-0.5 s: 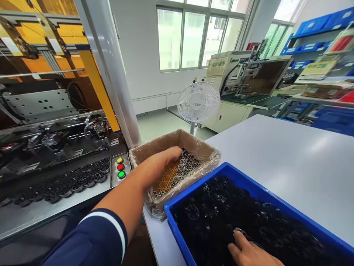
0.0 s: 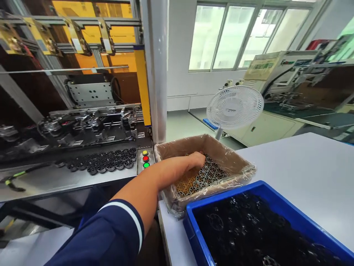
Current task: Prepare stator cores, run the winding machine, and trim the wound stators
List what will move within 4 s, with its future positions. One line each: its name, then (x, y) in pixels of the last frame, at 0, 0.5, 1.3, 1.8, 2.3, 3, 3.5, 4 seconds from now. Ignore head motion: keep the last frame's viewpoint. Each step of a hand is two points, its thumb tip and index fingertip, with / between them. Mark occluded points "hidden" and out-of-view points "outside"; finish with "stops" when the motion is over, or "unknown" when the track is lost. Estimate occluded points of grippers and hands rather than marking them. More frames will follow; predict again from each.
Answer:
steel stator core: hidden (170, 221) outside outside outside outside outside outside

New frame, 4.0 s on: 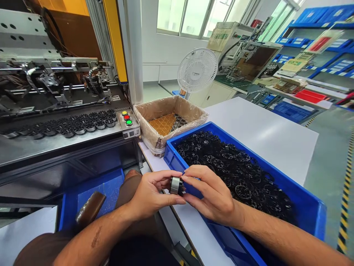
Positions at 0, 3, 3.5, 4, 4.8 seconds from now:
steel stator core: hidden hidden hidden (170, 143) (171, 179)

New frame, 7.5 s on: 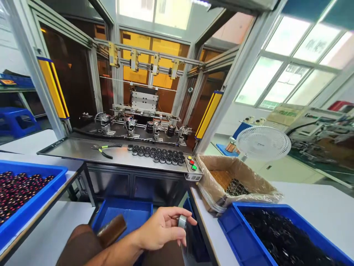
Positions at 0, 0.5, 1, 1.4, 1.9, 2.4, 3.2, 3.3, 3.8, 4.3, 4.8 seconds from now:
steel stator core: (182, 222) (144, 172) (120, 141) (117, 93) (118, 87) (120, 90) (120, 95) (120, 96) (120, 101) (122, 109) (140, 151)
black plastic end cap: hidden hidden (122, 138) (121, 93) (121, 88) (123, 90) (123, 96) (123, 96) (123, 102) (124, 110) hidden

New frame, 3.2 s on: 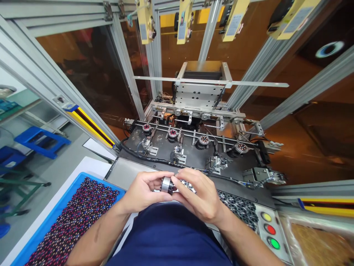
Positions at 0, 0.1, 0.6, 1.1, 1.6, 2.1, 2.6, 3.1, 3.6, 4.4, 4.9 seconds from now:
steel stator core: (166, 185) (165, 187) (166, 198) (170, 202) (189, 206) hidden hidden hidden hidden hidden hidden
black plastic end cap: (171, 187) (170, 190) (171, 202) (173, 206) hidden hidden hidden hidden hidden hidden hidden
green and black cutting pliers: (150, 178) (150, 178) (150, 178) (150, 178) (150, 178) (150, 178) (150, 178) (150, 178) (152, 182) (128, 135) (134, 135)
left hand: (173, 201)/(174, 175) (172, 203)/(174, 177) (172, 212)/(175, 189) (176, 213)/(178, 191) (189, 208)/(193, 205) (196, 212)/(204, 211) (150, 201)/(151, 190) (143, 196)/(146, 193) (133, 206)/(137, 202) (148, 178)/(151, 176) (147, 179)/(149, 179)
right hand: (175, 194)/(174, 180) (174, 198)/(172, 181) (169, 212)/(172, 192) (175, 211)/(173, 195) (223, 239)/(218, 228) (230, 251)/(224, 239) (200, 214)/(196, 208) (168, 197)/(166, 186) (154, 191)/(153, 183) (123, 131)/(123, 133) unknown

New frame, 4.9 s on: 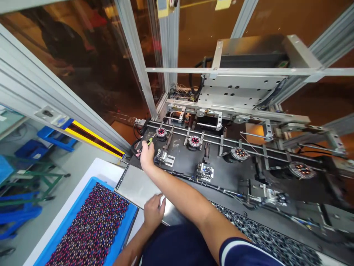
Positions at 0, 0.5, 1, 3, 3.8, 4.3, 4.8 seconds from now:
green and black cutting pliers: (145, 143) (151, 142) (152, 160) (221, 206) (240, 173) (328, 229) (314, 202)

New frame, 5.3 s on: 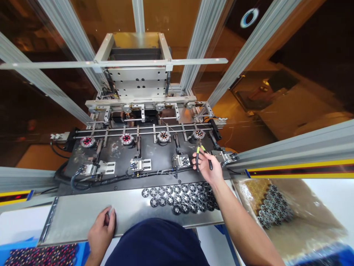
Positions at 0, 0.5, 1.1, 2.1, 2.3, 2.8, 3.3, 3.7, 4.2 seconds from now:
green and black cutting pliers: (201, 152) (185, 193) (126, 206) (124, 212) (124, 212) (124, 212) (124, 212) (124, 212) hidden
wound stator with red wire: (87, 141) (87, 141) (87, 141) (87, 141) (90, 145) (96, 142) (95, 142) (94, 144) (71, 185)
wound stator with red wire: (127, 138) (127, 138) (127, 138) (127, 138) (127, 140) (133, 138) (128, 138) (118, 187) (103, 217)
left hand: (113, 212)/(110, 207) (113, 210)/(111, 206) (123, 215)/(127, 220) (67, 150)/(63, 142) (90, 146)/(89, 138) (96, 141)/(95, 136) (94, 139)/(94, 135) (95, 140)/(95, 137) (68, 187)/(78, 184)
right hand: (204, 153)/(199, 149) (189, 205)/(176, 189) (128, 232)/(127, 206) (134, 138)/(129, 134) (127, 145)/(124, 140) (131, 146)/(128, 141) (123, 143)/(122, 139) (113, 194)/(114, 194) (101, 223)/(100, 222)

